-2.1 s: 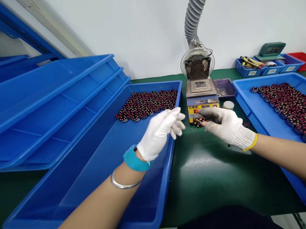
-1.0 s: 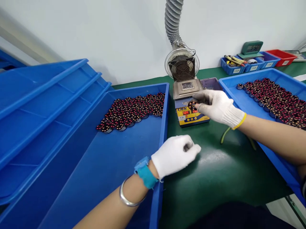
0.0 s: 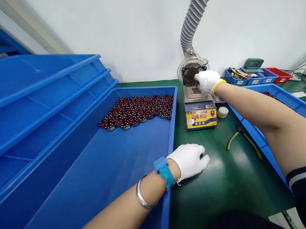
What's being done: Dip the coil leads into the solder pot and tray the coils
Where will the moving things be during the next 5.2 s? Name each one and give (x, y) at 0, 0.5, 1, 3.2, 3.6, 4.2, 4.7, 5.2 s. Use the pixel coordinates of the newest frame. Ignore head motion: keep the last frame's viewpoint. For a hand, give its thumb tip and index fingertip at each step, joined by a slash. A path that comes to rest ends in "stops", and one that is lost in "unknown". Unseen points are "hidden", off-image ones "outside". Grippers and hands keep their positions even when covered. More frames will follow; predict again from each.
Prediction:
round black coil with red and copper windings: (198, 85) (189, 98) (194, 115) hidden hidden hidden hidden hidden
round black coil with red and copper windings: hidden hidden hidden hidden hidden (168, 125) (164, 124) (188, 122)
left hand: (209, 158)/(203, 162) (200, 127)/(197, 124) (195, 123)/(193, 123) (168, 127)/(167, 120) (168, 128)/(166, 115) (171, 128)/(172, 124) (169, 126)/(167, 124) (190, 125)/(183, 120)
right hand: (201, 86)/(197, 81) (192, 98)/(192, 95) (193, 116)/(190, 112) (246, 101)/(248, 102) (236, 107)/(238, 103) (212, 108)/(208, 99) (195, 150)/(187, 144) (194, 135)/(187, 124)

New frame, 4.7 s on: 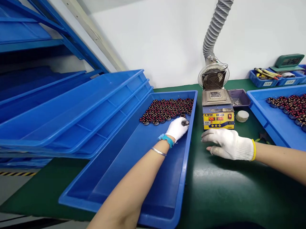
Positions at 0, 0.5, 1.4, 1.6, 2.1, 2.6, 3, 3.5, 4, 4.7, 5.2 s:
round black coil with red and copper windings: (185, 123) (203, 122) (208, 124) (207, 125) (210, 129) (210, 130) (213, 127) (212, 124) (213, 125) (213, 124) (214, 120)
left hand: (189, 125)/(187, 123) (205, 125)/(200, 120) (211, 128)/(206, 123) (209, 127)/(204, 123) (217, 135)/(210, 120) (205, 137)/(208, 136) (210, 122)/(205, 131) (215, 126)/(208, 137) (208, 122)/(206, 132) (204, 124)/(203, 134) (212, 127)/(209, 136)
right hand: (209, 149)/(202, 142) (209, 134)/(203, 125) (211, 132)/(208, 123) (215, 131)/(211, 123) (212, 132)/(208, 124) (212, 132)/(211, 123) (213, 129)/(212, 121) (213, 126)/(213, 119) (213, 126)/(212, 118) (214, 125)/(214, 117) (216, 121)/(215, 115)

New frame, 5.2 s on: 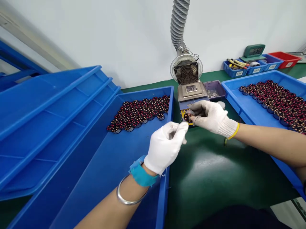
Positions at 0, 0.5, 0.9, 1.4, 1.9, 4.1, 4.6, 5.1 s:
round black coil with red and copper windings: (188, 116) (193, 78) (191, 83) (186, 91) (185, 119) hidden hidden hidden
round black coil with red and copper windings: hidden hidden hidden hidden hidden (166, 114) (181, 121) (182, 121)
left hand: (186, 125)/(185, 135) (202, 144)/(198, 148) (202, 146)/(198, 149) (194, 128)/(192, 124) (185, 122)/(184, 119) (164, 105)/(164, 108) (182, 119)/(180, 112) (188, 127)/(182, 116)
right hand: (192, 118)/(190, 111) (194, 82)/(192, 76) (193, 86)/(191, 80) (185, 92)/(188, 85) (182, 118)/(185, 121) (247, 94)/(249, 93) unknown

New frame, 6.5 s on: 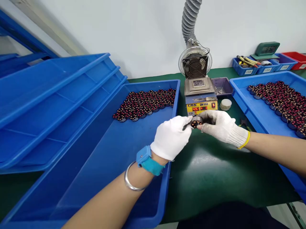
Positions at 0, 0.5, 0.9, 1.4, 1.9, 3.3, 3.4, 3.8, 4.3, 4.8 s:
round black coil with red and copper windings: (196, 122) (197, 124) (198, 126) (198, 121) (199, 118) (203, 74) (202, 75) (201, 76) (189, 104) (193, 115)
left hand: (189, 128)/(193, 121) (192, 113)/(191, 127) (197, 120)/(189, 131) (198, 125)/(194, 133) (194, 123)/(190, 133) (212, 144)/(203, 151) (213, 144)/(204, 151) (213, 145)/(207, 151) (195, 116)/(189, 110) (197, 120)/(197, 118)
right hand: (198, 126)/(196, 121) (198, 128)/(196, 123) (198, 128)/(197, 125) (199, 124)/(201, 121) (199, 121)/(200, 119) (204, 78)/(205, 72) (203, 79)/(204, 74) (203, 79)/(203, 74) (189, 105)/(192, 100) (192, 113)/(196, 116)

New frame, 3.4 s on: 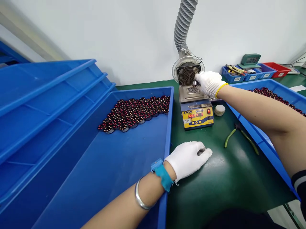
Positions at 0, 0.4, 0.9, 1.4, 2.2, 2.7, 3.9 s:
round black coil with red and copper windings: (196, 83) (195, 84) (186, 112) (191, 123) (195, 84) (203, 81) (199, 86)
left hand: (212, 151)/(204, 159) (212, 152)/(206, 159) (193, 124)/(186, 118) (195, 128)/(195, 126) (200, 131)/(199, 129) (201, 132)/(199, 129) (202, 133)/(201, 131)
right hand: (198, 87)/(198, 82) (197, 87)/(197, 82) (186, 113)/(188, 108) (191, 121)/(194, 124) (203, 87)/(197, 84) (204, 82)/(204, 77) (200, 89)/(200, 86)

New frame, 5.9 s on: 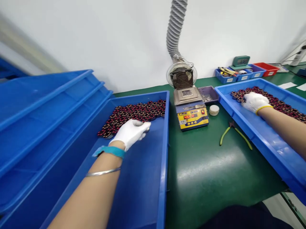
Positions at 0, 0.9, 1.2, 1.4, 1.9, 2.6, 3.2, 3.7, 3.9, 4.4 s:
round black coil with red and copper windings: hidden (188, 128) (185, 129) (184, 131) (186, 133) (188, 128) (189, 127) (189, 125) (191, 118) (189, 86)
left hand: (155, 124)/(149, 130) (187, 125)/(182, 127) (191, 132)/(182, 127) (190, 135)/(180, 118) (190, 136)/(187, 125) (183, 134)/(186, 123) (191, 131)/(186, 140) (185, 124)/(183, 137) (183, 125)/(184, 136) (199, 139)/(199, 140)
right hand: (241, 103)/(245, 100) (188, 133)/(182, 125) (194, 125)/(185, 124) (190, 123)/(186, 127) (192, 131)/(196, 135) (190, 130)/(185, 122) (191, 128)/(186, 121) (189, 128)/(186, 121) (193, 117)/(190, 110) (191, 88)/(189, 83)

